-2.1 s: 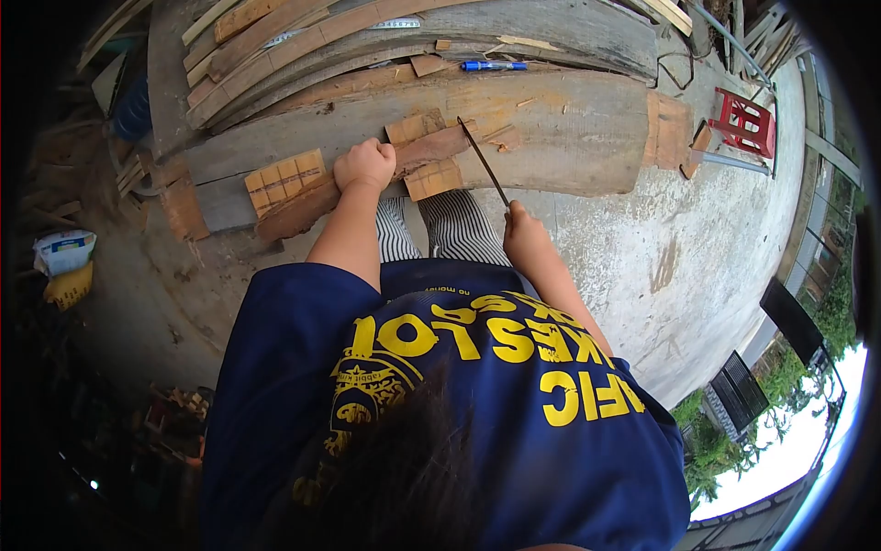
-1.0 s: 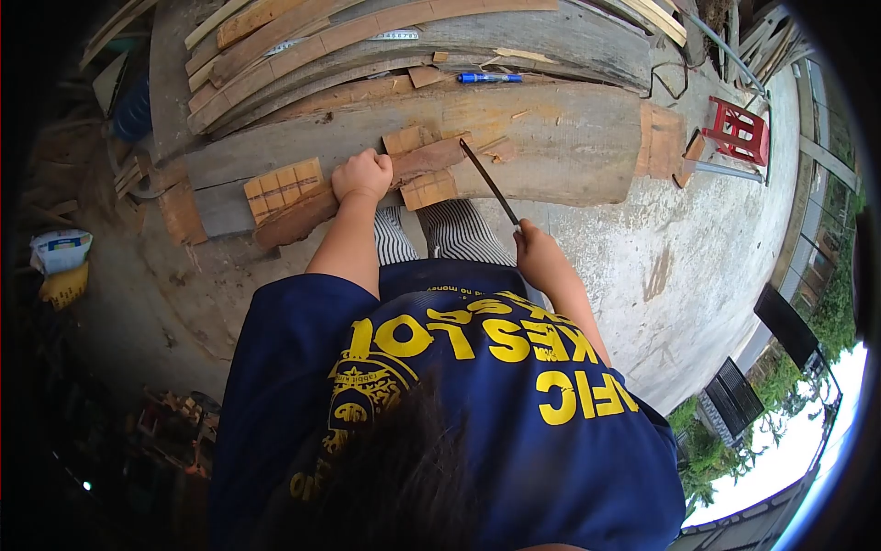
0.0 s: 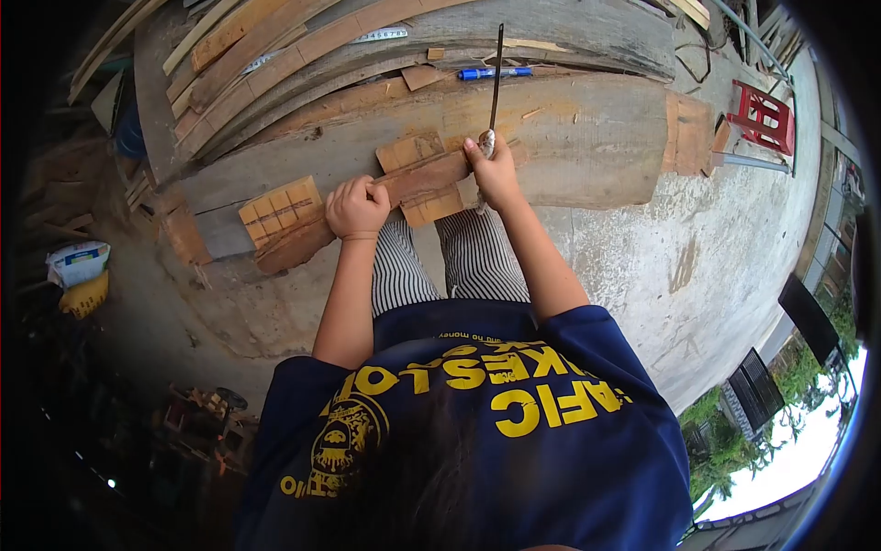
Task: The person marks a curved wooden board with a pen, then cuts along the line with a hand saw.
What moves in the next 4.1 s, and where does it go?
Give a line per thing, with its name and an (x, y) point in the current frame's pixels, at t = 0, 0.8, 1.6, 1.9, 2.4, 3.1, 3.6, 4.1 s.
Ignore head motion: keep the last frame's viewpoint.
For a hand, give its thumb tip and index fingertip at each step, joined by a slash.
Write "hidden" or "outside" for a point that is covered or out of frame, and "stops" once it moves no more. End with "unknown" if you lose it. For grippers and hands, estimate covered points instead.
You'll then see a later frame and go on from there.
narrow-bladed hand saw: (494, 96) (468, 152) (488, 188) (493, 205) (494, 202) (481, 185) (478, 183) (475, 176)
reddish-brown curved wooden board: (369, 200) (362, 194) (354, 181) (349, 180) (350, 181) (350, 180) (352, 191) (364, 203)
left hand: (368, 185)/(368, 183) (370, 165)/(367, 175) (375, 163)/(373, 169) (373, 158)/(371, 164) (375, 158)/(369, 161) (376, 156)/(372, 160) (376, 154)/(366, 161) (422, 205)/(384, 151)
right hand: (466, 140)/(474, 144) (491, 199)/(495, 201) (504, 238)/(508, 241) (512, 254)/(514, 256) (510, 252)/(514, 253) (502, 236)/(506, 234) (497, 228)/(501, 230) (493, 224)/(497, 223)

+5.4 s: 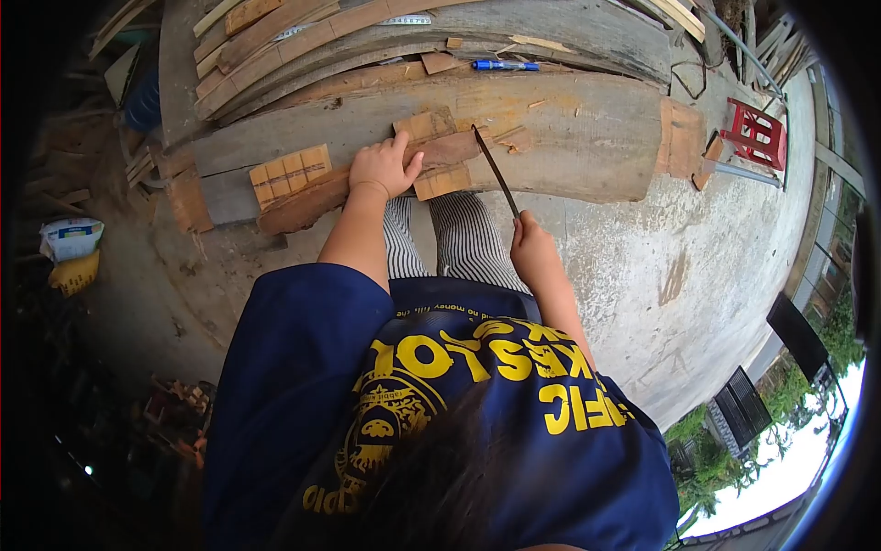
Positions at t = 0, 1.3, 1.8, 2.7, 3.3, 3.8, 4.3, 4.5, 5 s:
narrow-bladed hand saw: (498, 176) (495, 171) (481, 147) (484, 150) (490, 165) (496, 180) (501, 184) (499, 184) (479, 154)
left hand: (416, 155)/(399, 146) (415, 156)/(407, 116) (416, 156)/(409, 117) (416, 156)/(408, 120) stops
right hand: (517, 221)/(518, 226) (513, 215)/(514, 222) (499, 193)/(502, 199) (500, 189)/(503, 196) (509, 209)/(512, 218) (511, 228)/(515, 234) (519, 230)/(519, 233) (515, 231)/(517, 237) (489, 193)/(495, 197)

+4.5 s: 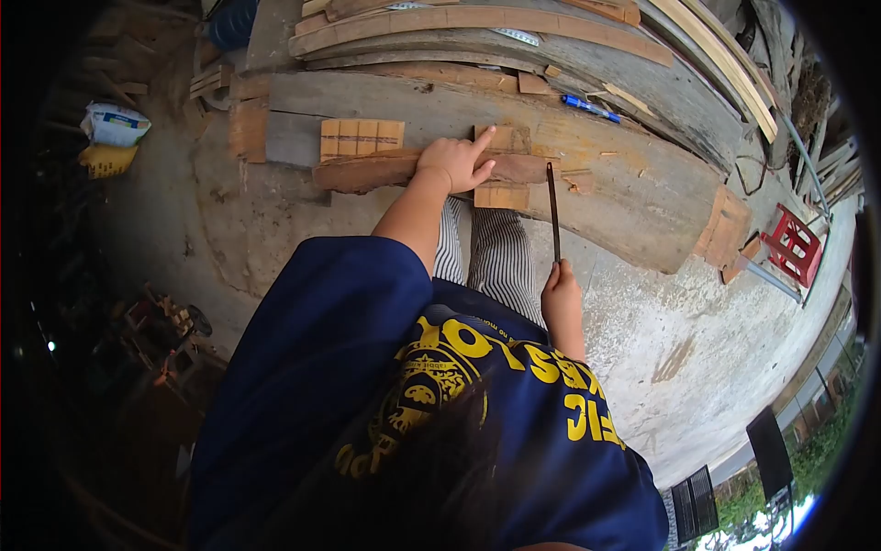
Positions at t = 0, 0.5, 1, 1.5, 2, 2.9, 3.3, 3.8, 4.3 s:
narrow-bladed hand saw: (555, 216) (546, 182) (548, 185) (545, 173) (547, 192) (553, 214) (552, 212) (554, 206) (551, 213)
left hand: (488, 163)/(489, 128) (490, 163)/(490, 132) (487, 146)/(487, 129) (477, 147)/(481, 126) stops
right hand: (556, 264)/(554, 270) (544, 221)/(546, 227) (545, 228)/(549, 228) (546, 219)/(550, 218) (548, 235)/(550, 237) (556, 261)/(556, 263) (553, 252)/(555, 251) (556, 250)/(556, 245) (549, 257)/(550, 255)

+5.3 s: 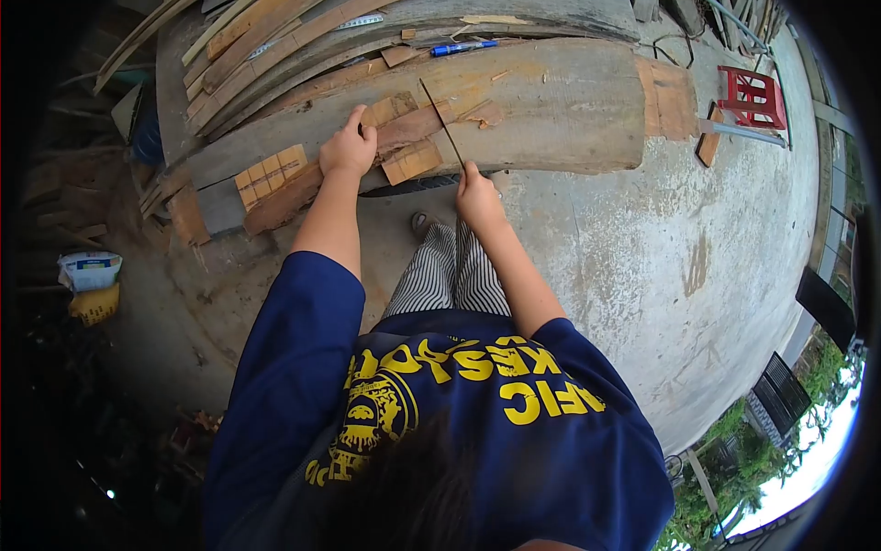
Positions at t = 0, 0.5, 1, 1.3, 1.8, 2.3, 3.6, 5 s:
narrow-bladed hand saw: (445, 128) (448, 134) (438, 115) (457, 149) (446, 128) (448, 161) (434, 106) (431, 104)
right hand: (463, 172)/(467, 173) (467, 176)/(471, 175) (458, 156)/(461, 158) (472, 187)/(476, 189) (469, 176)/(473, 179) (459, 206)/(463, 208) (453, 148)/(456, 149) (451, 141)/(457, 151)

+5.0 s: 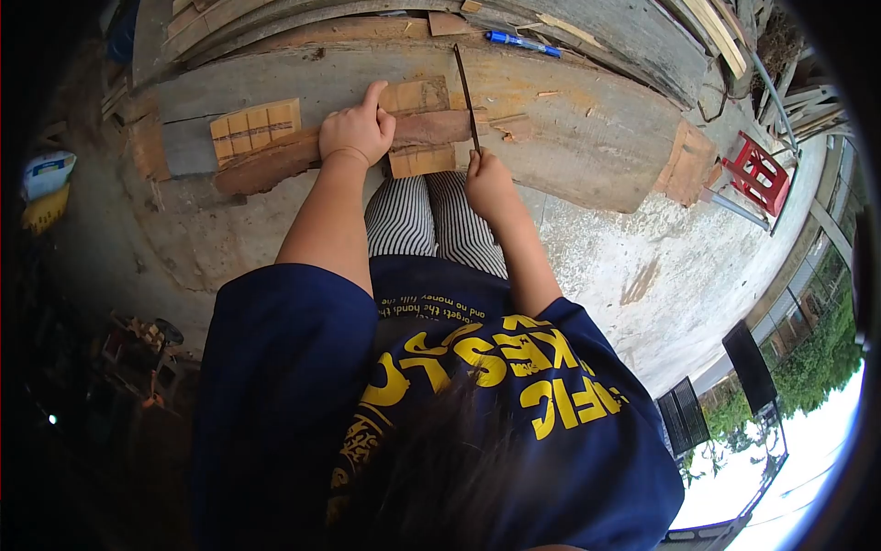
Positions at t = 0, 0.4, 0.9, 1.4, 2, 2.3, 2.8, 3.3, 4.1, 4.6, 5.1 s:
narrow-bladed hand saw: (469, 106) (473, 122) (478, 162) (480, 154) (474, 125) (472, 117) (469, 109) (467, 93) (473, 170) (478, 161) (481, 171)
right hand: (477, 160)/(477, 168) (483, 176)/(482, 181) (486, 217)/(485, 221) (490, 206)/(487, 214) (481, 175)/(479, 183) (477, 165)/(475, 174) (475, 162)/(472, 171) (471, 142)/(468, 153) (474, 222)/(470, 226) (477, 211)/(470, 215) (485, 222)/(482, 227)

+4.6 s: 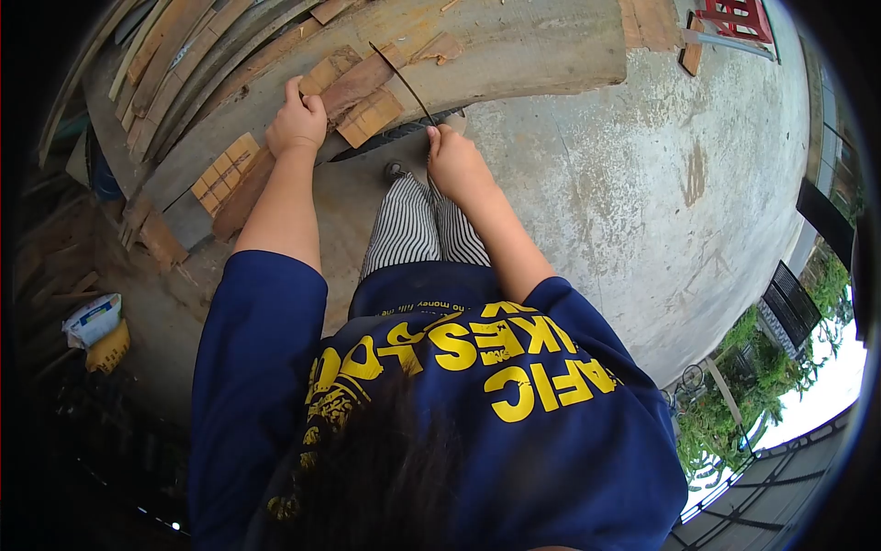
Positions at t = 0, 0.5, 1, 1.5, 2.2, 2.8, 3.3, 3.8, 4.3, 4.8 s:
narrow-bladed hand saw: (407, 87) (417, 94) (389, 65) (384, 58) (383, 57) (393, 68) (389, 62) (386, 59) stops
right hand: (433, 130)/(437, 142) (447, 135)/(454, 147) (419, 100)/(427, 112) (414, 90)/(424, 100) (411, 89)/(423, 101) (423, 103)/(430, 115) (416, 96)/(425, 104) stops

